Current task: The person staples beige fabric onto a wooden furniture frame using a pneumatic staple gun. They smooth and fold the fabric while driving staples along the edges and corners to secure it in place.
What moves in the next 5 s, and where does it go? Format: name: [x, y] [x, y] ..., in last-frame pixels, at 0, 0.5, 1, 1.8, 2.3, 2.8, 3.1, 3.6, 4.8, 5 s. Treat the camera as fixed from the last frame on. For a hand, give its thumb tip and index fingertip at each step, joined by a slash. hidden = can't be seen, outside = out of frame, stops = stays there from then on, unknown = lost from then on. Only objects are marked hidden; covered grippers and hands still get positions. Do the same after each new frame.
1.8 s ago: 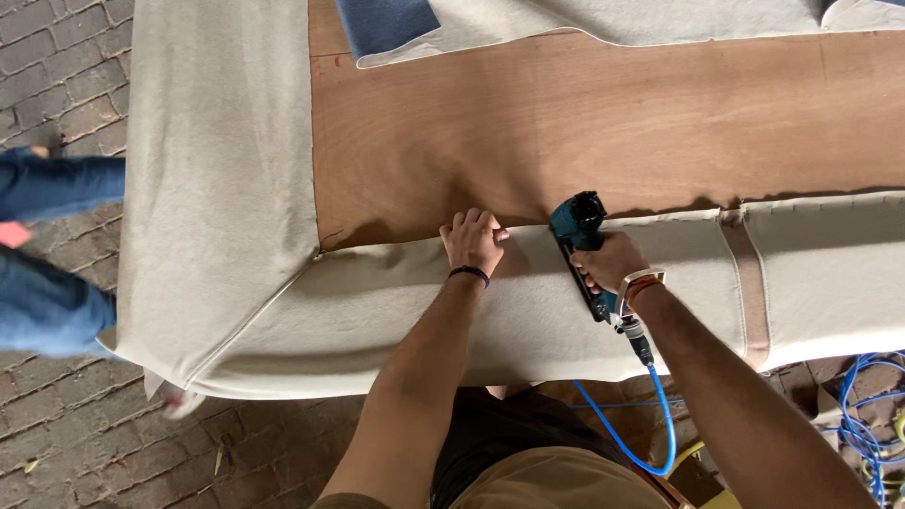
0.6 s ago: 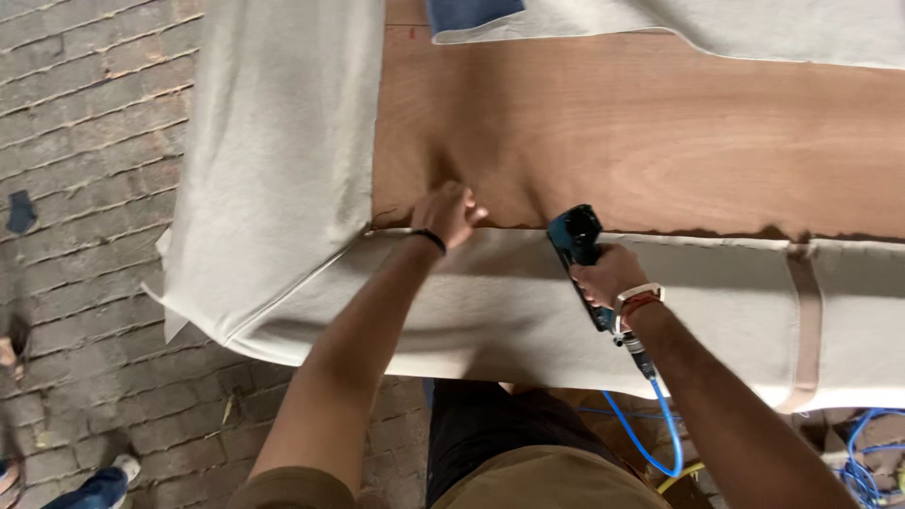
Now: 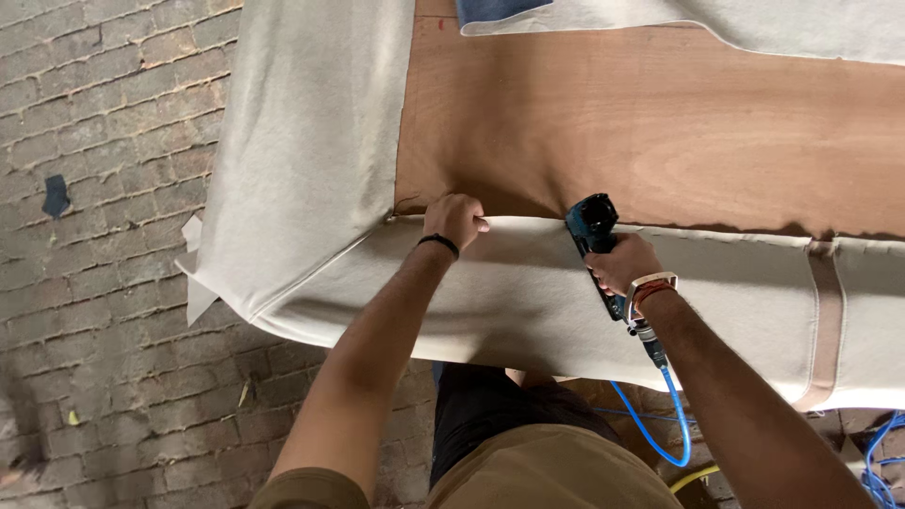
teal pneumatic staple gun: [597, 240] [563, 233] [515, 228] [490, 226] [455, 221] [454, 219] [456, 215] [449, 225] [519, 444] [508, 458]
blue air hose: [682, 461] [662, 458] [647, 439] [625, 421] [600, 405] [599, 399] [599, 395] [680, 424] [457, 452] [434, 466]
left hand: [487, 224]/[477, 221] [487, 216]/[478, 215] [478, 217]/[477, 215] [445, 216]/[432, 210] [437, 212]/[431, 207] [431, 204]/[429, 200] [417, 203]/[417, 194] [421, 223]/[425, 211] [430, 313]/[422, 247] [428, 322]/[423, 252]
right hand: [588, 260]/[594, 270] [551, 255]/[563, 270] [517, 253]/[527, 260] [490, 253]/[501, 260] [462, 245]/[472, 253] [461, 246]/[469, 243] [463, 243]/[475, 247] [464, 252]/[472, 251] [488, 445]/[503, 445] [474, 456]/[486, 454]

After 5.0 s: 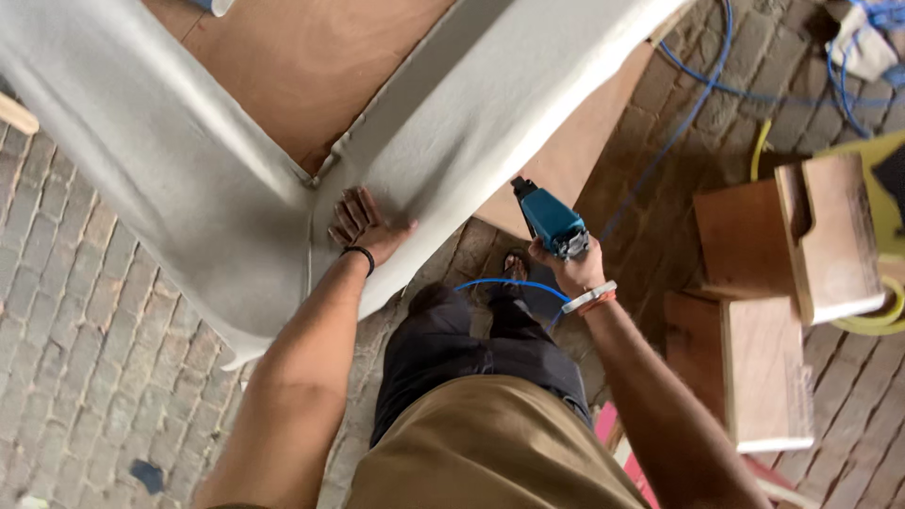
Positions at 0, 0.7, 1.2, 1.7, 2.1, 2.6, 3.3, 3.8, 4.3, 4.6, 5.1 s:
teal pneumatic staple gun: [553, 223] [574, 370] outside outside outside outside [381, 267] [377, 179] [353, 156] [355, 157] [361, 164]
blue air hose: [509, 281] [452, 388] [474, 497] [501, 507] [572, 506] outside [516, 219] [466, 329] [448, 295] [449, 275] [480, 209]
beige upholstery fabric: [417, 177] [417, 177] [417, 177] [417, 177] [417, 177] [417, 177] [417, 177] [383, 220] [372, 224] [369, 231] [377, 235]
left hand: [416, 224]/[360, 187] [427, 265]/[387, 203] [443, 366]/[443, 317] outside/[522, 484] outside/[539, 484] [483, 458]/[495, 435] [319, 265]/[324, 256] [329, 186]/[323, 176] [344, 162]/[340, 165] stops
right hand: [530, 250]/[538, 241] [535, 375]/[550, 371] outside outside outside outside [364, 292]/[388, 294] [361, 197]/[379, 206] [341, 175]/[359, 181] [352, 180]/[367, 188] [362, 189]/[377, 179]

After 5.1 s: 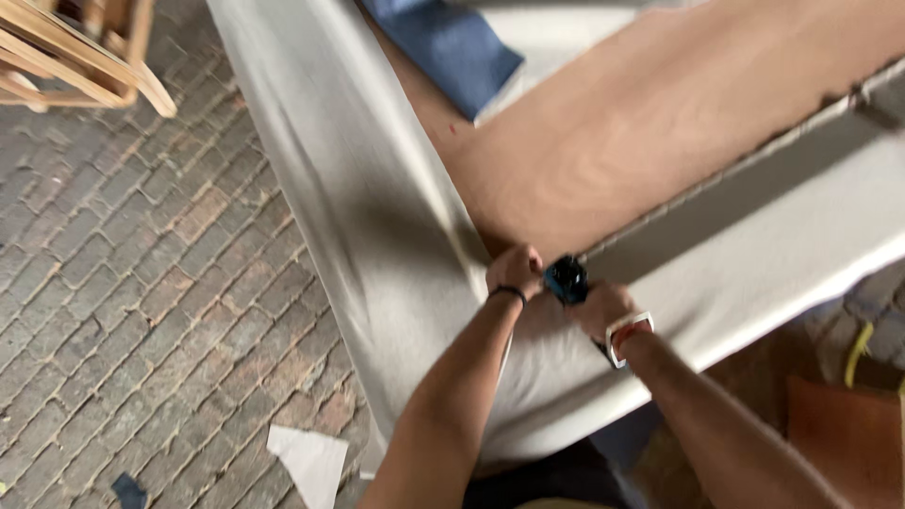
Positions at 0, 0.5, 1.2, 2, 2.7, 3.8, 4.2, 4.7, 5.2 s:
teal pneumatic staple gun: [570, 284] [552, 265] [547, 257] [474, 350] [547, 432] outside outside outside outside
blue air hose: [743, 394] [798, 339] [580, 401] [548, 419] [603, 471] outside [891, 275] outside outside
beige upholstery fabric: [559, 353] [539, 309] stops
left hand: [537, 274]/[536, 267] [526, 319]/[510, 278] [538, 343]/[497, 297] [475, 419]/[454, 406] [531, 455]/[506, 442] [784, 318]/[755, 309] [847, 286]/[816, 269] [826, 312]/[803, 293] [850, 379]/[837, 362]
right hand: [565, 309]/[579, 302] [549, 288]/[562, 296] [538, 280]/[551, 283] [480, 373]/[497, 365] [561, 453]/[574, 438] outside outside outside outside

